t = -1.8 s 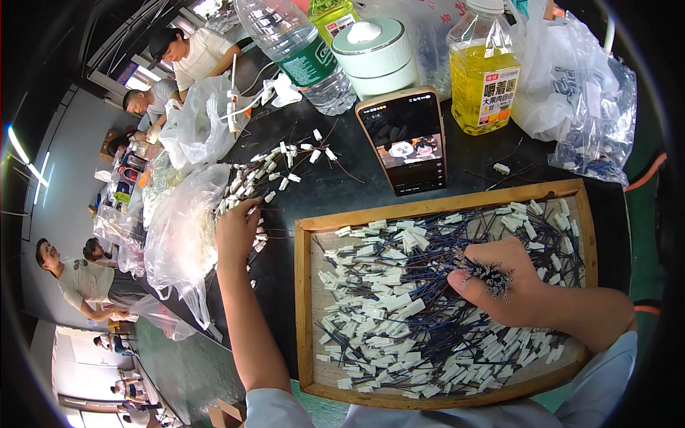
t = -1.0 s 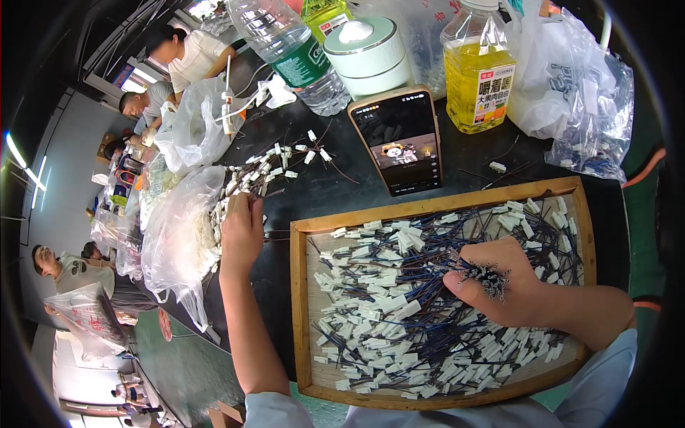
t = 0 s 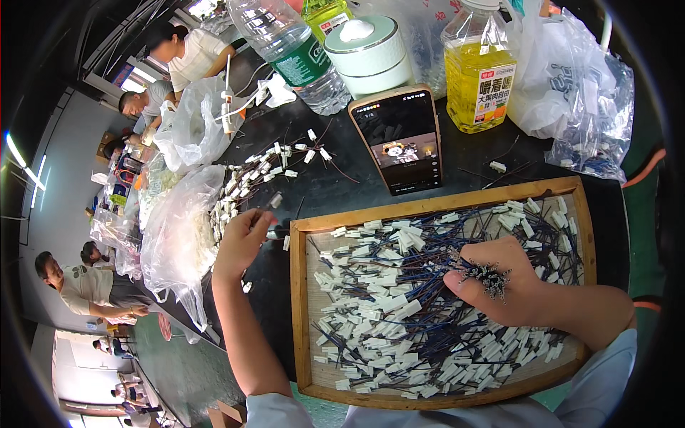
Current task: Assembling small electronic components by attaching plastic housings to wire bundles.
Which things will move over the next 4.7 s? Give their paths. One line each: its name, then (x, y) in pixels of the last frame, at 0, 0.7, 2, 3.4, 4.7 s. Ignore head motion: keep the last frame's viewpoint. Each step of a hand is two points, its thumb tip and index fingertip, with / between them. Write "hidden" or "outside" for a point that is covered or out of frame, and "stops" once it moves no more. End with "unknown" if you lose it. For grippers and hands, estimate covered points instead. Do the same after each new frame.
handful of white housings with brown wires: (260, 219) (239, 217) (222, 207) (230, 211) (228, 214)
left hand: (267, 214)/(268, 228) (253, 209)/(254, 218) (210, 200)/(228, 206) (218, 198)/(235, 191) (236, 210)/(245, 221)

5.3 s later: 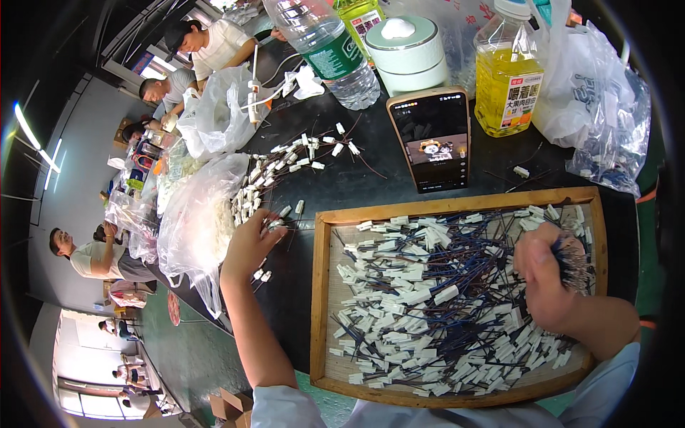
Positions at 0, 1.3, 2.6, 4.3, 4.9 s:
bundle of blue wires: (569, 260) (541, 267) (533, 269) (524, 253) (527, 301)
handful of white housings with brown wires: (272, 224) (267, 213) (245, 237) (258, 223) (379, 283)
left hand: (282, 230)/(272, 222) (279, 221)/(278, 227) (253, 235)/(249, 243) (243, 199)/(257, 206) (415, 277)/(410, 264)
right hand: (529, 243)/(527, 272) (496, 262)/(515, 280) (490, 265)/(509, 281) (497, 256)/(485, 260) (477, 315)/(480, 295)

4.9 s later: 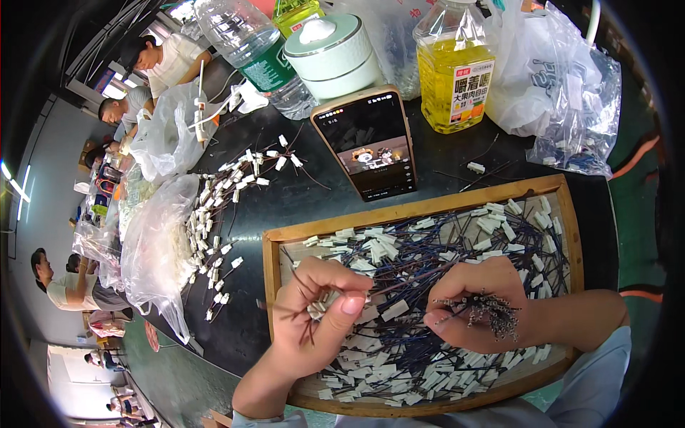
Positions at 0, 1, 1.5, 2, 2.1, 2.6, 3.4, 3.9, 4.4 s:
bundle of blue wires: (489, 311) (465, 316) (504, 290) (481, 290) (489, 301) (486, 330) (480, 313) (474, 318) (475, 315)
handful of white housings with brown wires: (321, 306) (362, 349) (282, 279) (296, 287) (305, 281) (355, 336) (375, 346) hidden hidden
left hand: (358, 298)/(353, 283) (392, 324)/(399, 314) (283, 253)/(315, 267) (289, 250)/(321, 255) (327, 278)/(345, 248) (377, 319)/(399, 280) (369, 327)/(402, 278) (370, 328)/(413, 283) (380, 331)/(417, 282)
right hand: (434, 330)/(434, 309) (421, 336)/(419, 318) (431, 304)/(442, 287) (436, 295)/(438, 272) (436, 311)/(438, 292) (434, 349)/(429, 326) (429, 345)/(427, 340) (423, 348)/(420, 334) (428, 346)/(439, 341)

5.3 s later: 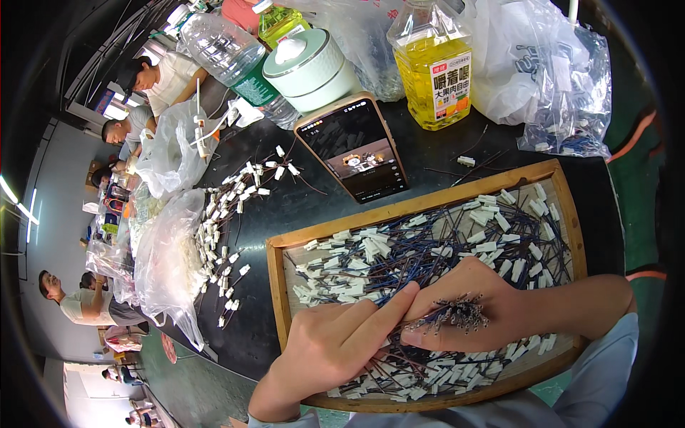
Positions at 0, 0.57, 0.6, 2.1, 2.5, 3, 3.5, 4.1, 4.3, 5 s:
bundle of blue wires: (457, 315) (454, 326) (453, 325) (470, 279) (468, 295) (486, 305) (491, 312) (485, 314) (478, 315) (471, 291)
handful of white housings with brown wires: (377, 360) hidden hidden (290, 265) (308, 279) (332, 317) (335, 324) (332, 326) (350, 334) (297, 282)
left hand: (381, 336)/(406, 283) (379, 330)/(401, 288) (377, 328)/(399, 288) (271, 237)/(281, 225) (295, 259)/(321, 251) (355, 321)/(353, 307) (355, 325)/(361, 309) (352, 327)/(356, 309) (378, 341)/(371, 321) (288, 267)/(319, 253)
right hand: (418, 344)/(411, 326) (416, 355)/(402, 338) (416, 355)/(403, 337) (409, 307)/(415, 287) (419, 298)/(425, 277) (425, 321)/(421, 303) (428, 318)/(430, 303) (429, 328)/(423, 311) (424, 338)/(416, 320) (427, 297)/(428, 270)

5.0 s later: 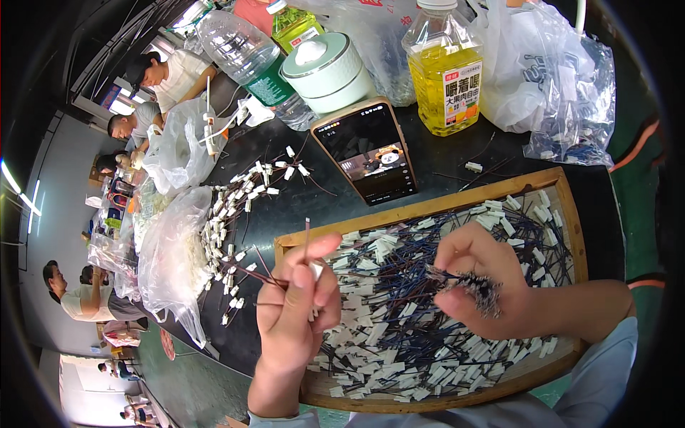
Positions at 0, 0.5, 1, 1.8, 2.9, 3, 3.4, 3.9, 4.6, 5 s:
bundle of blue wires: (478, 291) (495, 303) (478, 310) (488, 287) (486, 311) (484, 309) (502, 282) (477, 296) (492, 315) (482, 315)
handful of white housings with brown wires: (309, 279) (348, 324) (367, 346) (313, 276) (357, 331) (360, 336) (339, 298) (315, 273) (348, 326) (370, 354)
left hand: (301, 264)/(331, 251) (380, 329)/(366, 300) (401, 330)/(407, 313) (290, 248)/(312, 242) (399, 323)/(413, 295) (399, 323)/(412, 295) (363, 304)/(370, 281) (320, 267)/(336, 252) (376, 328)/(369, 299) (399, 331)/(400, 312)
right hand: (436, 296)/(437, 270) (435, 322)/(434, 301) (423, 326)/(419, 312) (441, 282)/(441, 262) (429, 332)/(422, 313) (426, 332)/(420, 315) (438, 299)/(434, 283) (431, 303)/(436, 274) (426, 329)/(422, 309) (425, 336)/(421, 323)

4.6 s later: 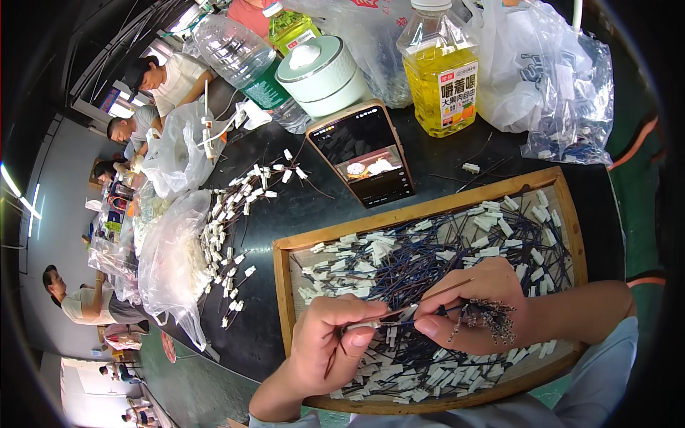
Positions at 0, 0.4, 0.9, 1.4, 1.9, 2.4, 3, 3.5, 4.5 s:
bundle of blue wires: (488, 318) (478, 318) (471, 304) (481, 304) (471, 327) (470, 333) (469, 339) (461, 344) (469, 291)
handful of white housings with brown wires: (345, 330) (367, 357) (301, 298) (325, 293) (341, 327) (352, 331) (354, 341) (377, 360) (291, 290)
left hand: (372, 331)/(365, 303) (396, 334)/(396, 316) (288, 275)/(311, 288) (316, 282)/(333, 265) (353, 327)/(348, 305) (364, 335)/(358, 309) (371, 345)/(368, 322) (404, 347)/(399, 335) (251, 254)/(278, 279)
right hand: (422, 332)/(418, 313) (421, 339)/(417, 326) (420, 336)/(423, 319) (429, 311)/(428, 299) (423, 340)/(417, 323) (423, 349)/(410, 327) (425, 346)/(413, 337) (423, 358)/(415, 343) (419, 322)/(422, 305)

